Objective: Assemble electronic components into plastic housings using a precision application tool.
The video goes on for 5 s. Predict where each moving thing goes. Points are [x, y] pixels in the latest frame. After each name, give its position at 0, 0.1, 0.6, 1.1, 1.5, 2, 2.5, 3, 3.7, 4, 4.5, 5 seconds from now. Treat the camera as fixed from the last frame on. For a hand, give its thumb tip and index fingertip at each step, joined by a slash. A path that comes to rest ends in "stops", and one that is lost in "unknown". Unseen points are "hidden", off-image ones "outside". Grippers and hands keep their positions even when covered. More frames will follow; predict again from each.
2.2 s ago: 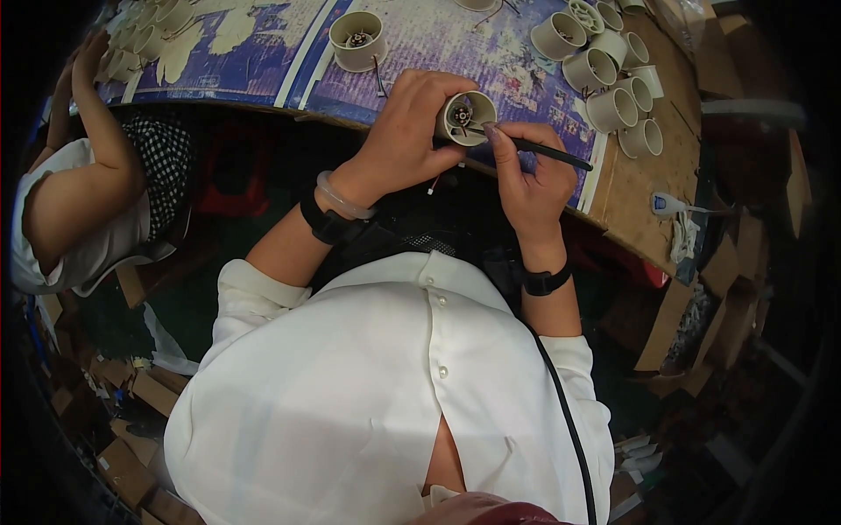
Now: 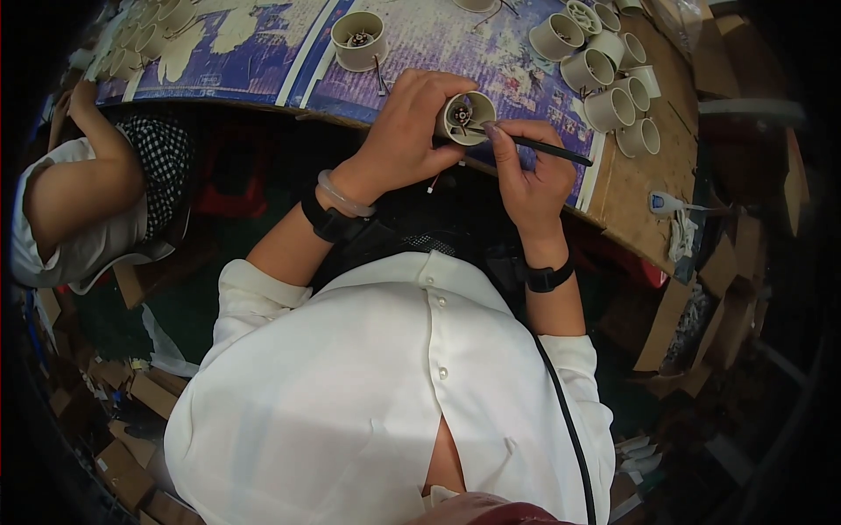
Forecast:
cream plastic housing with wires: hidden hidden hidden [464, 116] [466, 117] [467, 115] [466, 114] [465, 112] [467, 117] [467, 117] [410, 97] [432, 72]
dark teal tweezers: [536, 146] [536, 146] [526, 153] [520, 149] [533, 148] [532, 149] [530, 152] [524, 147] [532, 145] [529, 145] [615, 133] hidden
right hand: [490, 132]/[500, 126] [490, 131]/[499, 126] [482, 133]/[494, 130] [479, 130]/[491, 129] [488, 131]/[497, 127] [488, 132]/[496, 128] [485, 133]/[494, 129] [480, 129]/[491, 126] [486, 130]/[496, 126] [483, 131]/[491, 127] [603, 114]/[593, 103] [554, 39]/[563, 31]

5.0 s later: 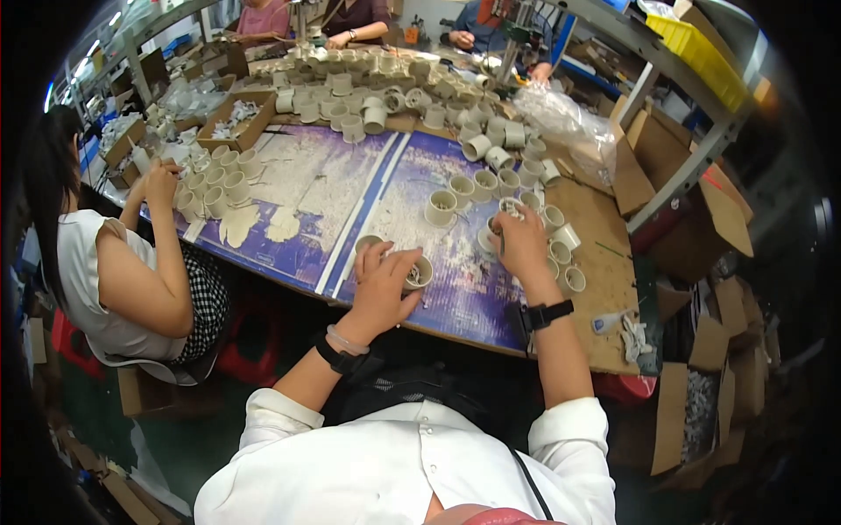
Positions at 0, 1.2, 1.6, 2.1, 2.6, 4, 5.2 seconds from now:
cream plastic housing with wires: [415, 273] [401, 255] stops
dark teal tweezers: hidden [537, 294] [525, 305] [494, 311] [489, 317] [518, 309] [511, 325]
cream plastic housing with wires: [494, 236] [448, 283] [460, 291] [464, 295] [463, 299] stops
left hand: [415, 288]/[416, 251] [436, 277]/[453, 267] [440, 268]/[461, 263] [446, 271]/[466, 262] [445, 273]/[466, 270] [463, 314]/[477, 289] [462, 313]/[459, 291]
right hand: [494, 232]/[498, 224] [520, 261]/[521, 255] [497, 294]/[512, 292] [469, 300]/[482, 308] [467, 309]/[480, 315] [487, 298]/[507, 300] [482, 313]/[498, 317]

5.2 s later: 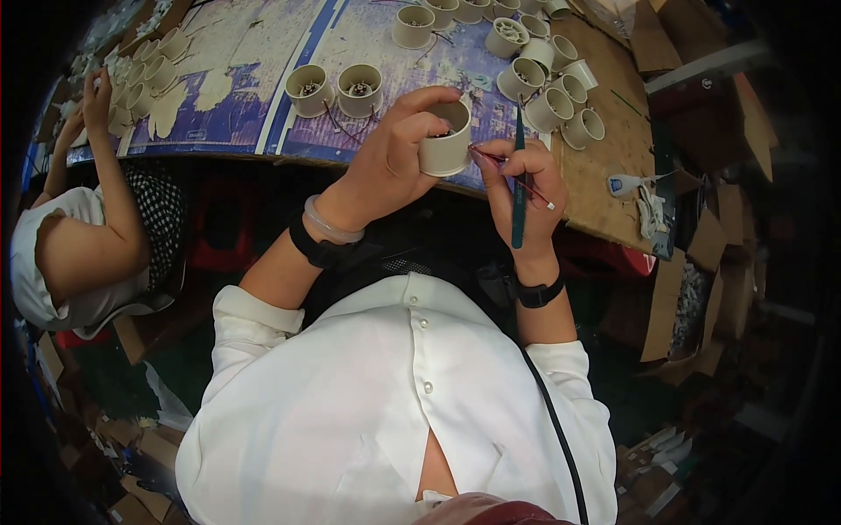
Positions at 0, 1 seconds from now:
dark teal tweezers: [519, 176] [485, 174]
cream plastic housing with wires: [444, 138] [414, 131]
left hand: [449, 156]/[445, 126] [421, 141]/[406, 113]
right hand: [477, 158]/[502, 165] [449, 150]/[480, 154]

